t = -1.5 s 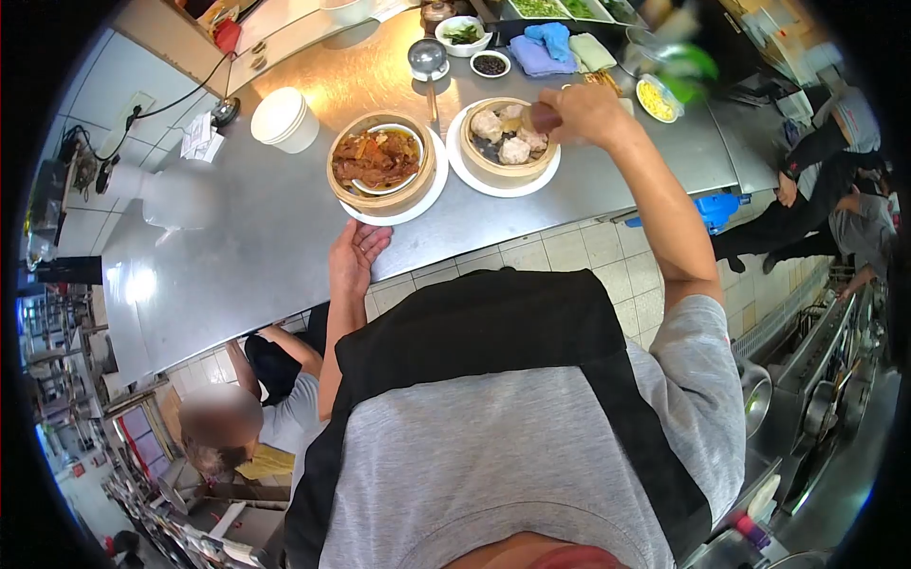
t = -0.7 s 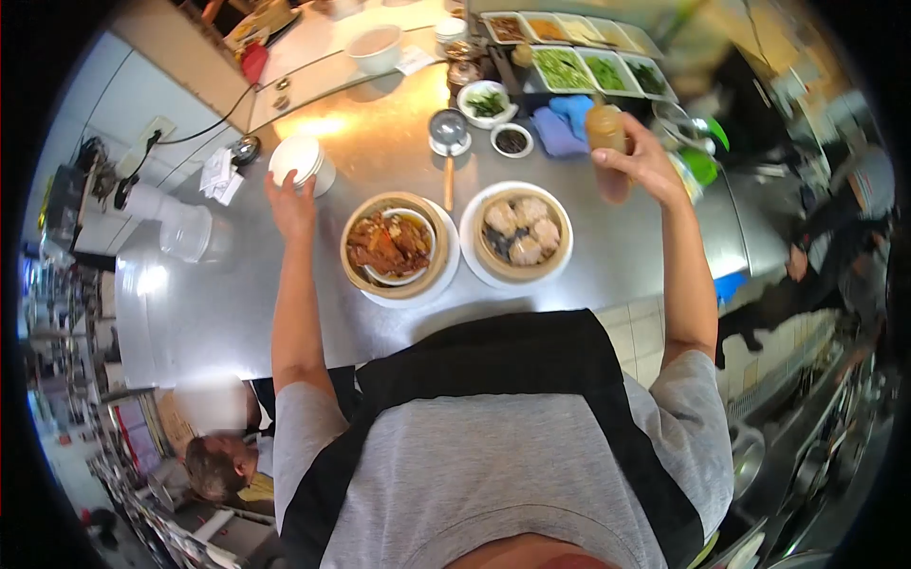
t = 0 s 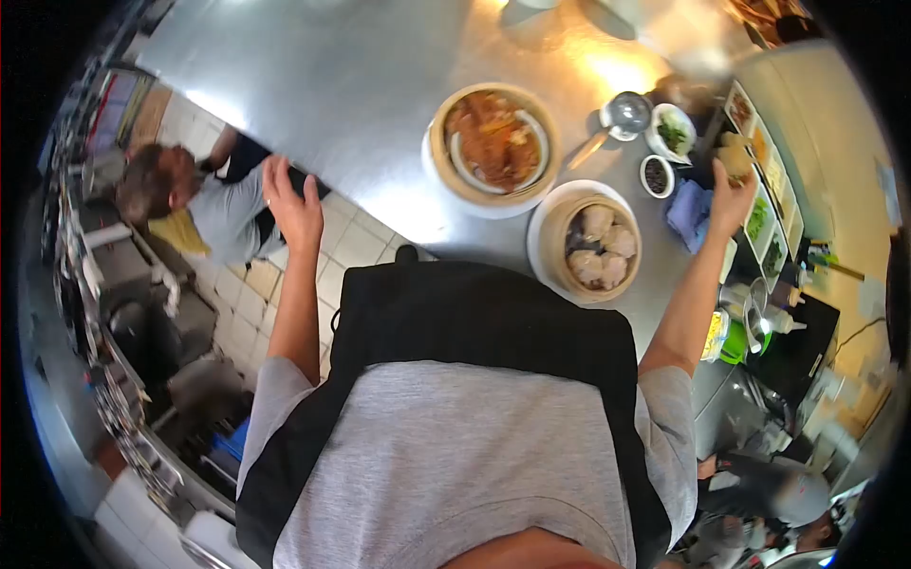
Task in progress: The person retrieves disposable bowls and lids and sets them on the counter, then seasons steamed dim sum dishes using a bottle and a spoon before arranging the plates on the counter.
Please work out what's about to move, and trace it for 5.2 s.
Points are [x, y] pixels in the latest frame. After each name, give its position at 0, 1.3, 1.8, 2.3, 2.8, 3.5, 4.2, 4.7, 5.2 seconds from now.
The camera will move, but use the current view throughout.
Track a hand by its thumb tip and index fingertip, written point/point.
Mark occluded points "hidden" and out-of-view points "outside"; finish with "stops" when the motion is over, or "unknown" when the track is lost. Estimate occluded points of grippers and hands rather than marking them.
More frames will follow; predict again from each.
clear plastic lids: hidden hidden hidden hidden hidden [549, 307] [531, 390] [542, 444] [481, 382]
left hand: [312, 177]/[289, 157] [478, 287]/[481, 282] [522, 279]/[525, 268] [518, 279]/[524, 269] [520, 276]/[532, 269] [525, 287]/[530, 273] [515, 378]/[530, 361] [532, 444]/[559, 419] [435, 392]/[446, 357]
right hand: [720, 161]/[744, 168] [532, 295]/[536, 291] [545, 284]/[548, 282] [537, 292]/[542, 292] [534, 284]/[540, 287] [552, 327]/[553, 324] [539, 418]/[561, 404] [542, 481]/[565, 466] [507, 421]/[539, 384]

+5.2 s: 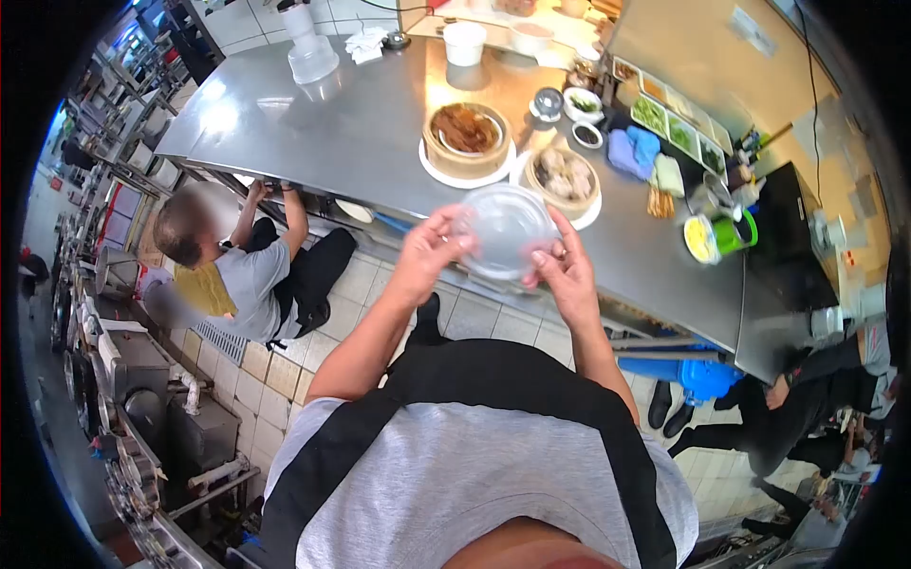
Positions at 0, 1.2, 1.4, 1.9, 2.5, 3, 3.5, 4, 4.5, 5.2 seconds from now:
dark red sauce squeeze bottle: hidden hidden hidden hidden [746, 168] [740, 173] [731, 100] [530, 116] [550, 117] [671, 109]
stack of white disposable bowls: [464, 44] [475, 42] [482, 45] stops
clear plastic lids: [504, 232] [480, 29] [487, 35] [489, 27] stops
left hand: [468, 235]/[469, 207] [464, 27]/[463, 31] [469, 30]/[468, 34] [458, 62]/[462, 67] [416, 151]/[411, 147] [417, 160]/[403, 153] [421, 159]/[410, 151] [401, 173]/[398, 162] [390, 181]/[390, 170] [373, 151]/[366, 144]
right hand: [538, 252]/[548, 214] [612, 197]/[620, 200] [614, 209]/[622, 214] [635, 226]/[640, 226] [756, 166]/[764, 169] [730, 166]/[738, 171] [754, 87]/[753, 84] [507, 131]/[509, 112] [513, 136]/[509, 120] [665, 90]/[674, 83]

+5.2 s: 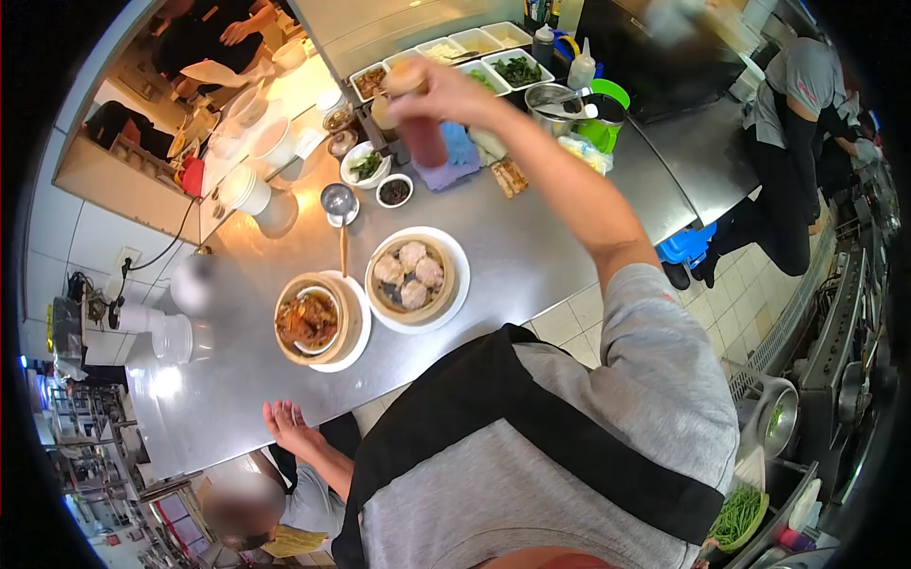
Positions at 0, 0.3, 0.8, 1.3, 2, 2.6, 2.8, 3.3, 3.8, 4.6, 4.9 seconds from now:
dark red sauce squeeze bottle: [419, 121] [537, 22] [548, 41] [557, 57] stops
left hand: [276, 408]/[267, 403] [290, 415]/[280, 412] [302, 422]/[294, 422] [308, 430]/[300, 429] [318, 437]/[311, 437] [315, 419]/[307, 419] [313, 416]/[306, 416] [318, 415]/[310, 415] [226, 296]/[220, 290] [329, 110]/[330, 107] [325, 107]/[323, 106]
right hand: [390, 117]/[394, 85] [525, 21]/[538, 17] [512, 16]/[521, 9] [380, 120]/[385, 115] [334, 133]/[334, 132] [401, 133]/[403, 132] [420, 147]/[420, 146] [348, 124]/[349, 119] [341, 103]/[343, 102] [342, 107]/[345, 106] [335, 120]/[339, 118]

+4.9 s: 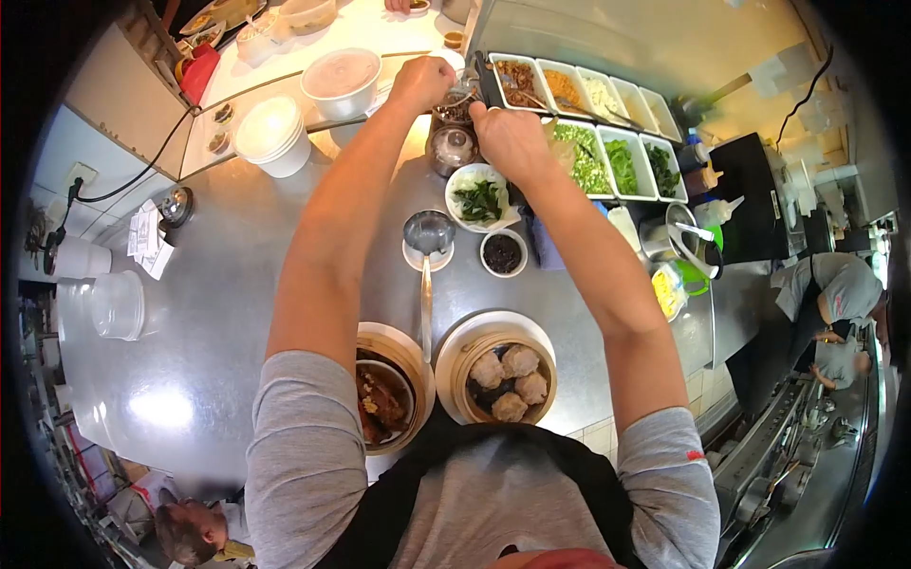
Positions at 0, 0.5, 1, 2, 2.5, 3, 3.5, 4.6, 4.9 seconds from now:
bamboo steamer of chicken feet on white plate: [387, 390] [387, 390] [387, 390] [387, 390] [387, 390] [387, 390] [387, 390] [367, 398] [364, 395]
small clear plastic spoon: [467, 97] [504, 83] [557, 92] [537, 211] [529, 249] [447, 337] [376, 422] [501, 295] [525, 271]
left hand: [455, 80]/[450, 76] [451, 82]/[446, 82] [459, 97]/[458, 95] [293, 455]/[276, 427] [318, 456]/[309, 446] [318, 457]/[311, 447] [321, 457]/[314, 446] [350, 439]/[332, 424] [346, 436]/[326, 420]
right hand: [481, 122]/[485, 120] [515, 97]/[522, 101] [600, 136]/[595, 136] [549, 276]/[549, 273] [564, 264]/[559, 265] [508, 360]/[503, 358] [418, 456]/[418, 449] [547, 272]/[550, 268] [550, 287]/[553, 279]

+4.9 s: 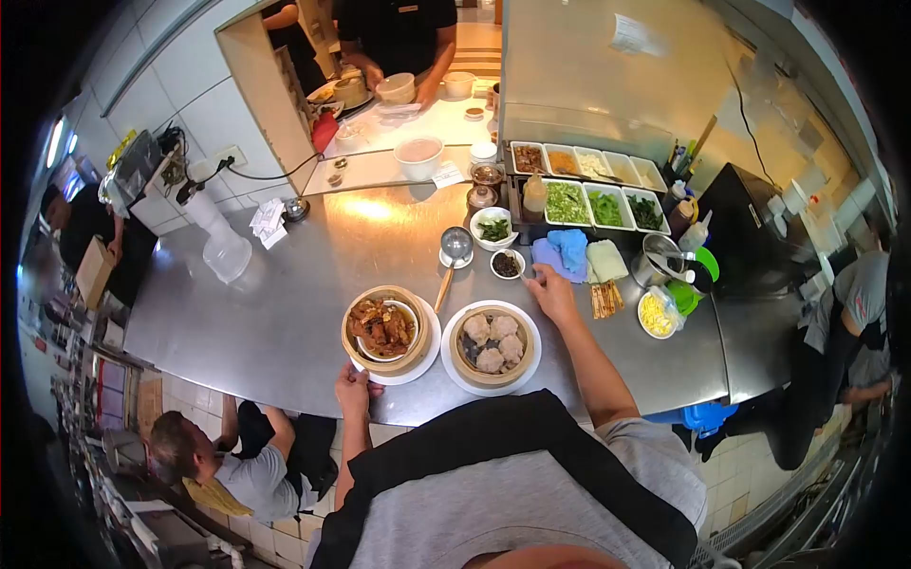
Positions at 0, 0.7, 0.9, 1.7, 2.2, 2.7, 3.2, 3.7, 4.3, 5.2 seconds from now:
bamboo steamer of chicken feet on white plate: [387, 331] [343, 346] [306, 345] [290, 324] stops
bamboo steamer of meatballs on white plate: [492, 346] [450, 371] [402, 368] [371, 319] stops
wooden clothespin: hidden hidden hidden hidden hidden hidden hidden [631, 441] [327, 281] [332, 288]
left hand: [363, 371]/[353, 361] [307, 359]/[313, 355] [277, 352]/[282, 351] [309, 412]/[294, 402] [417, 445]/[412, 430] [415, 464]/[413, 450] [414, 468]/[413, 449] [413, 465]/[412, 445] [287, 410]/[290, 402] [279, 362]/[271, 353]
right hand: [533, 278]/[538, 277] [494, 366]/[497, 358] [446, 366]/[450, 360] [456, 439]/[453, 447] [550, 453]/[553, 448] [575, 439]/[572, 425] [604, 431]/[593, 421] [637, 445]/[631, 443] [330, 268]/[338, 266] [485, 247]/[494, 245]

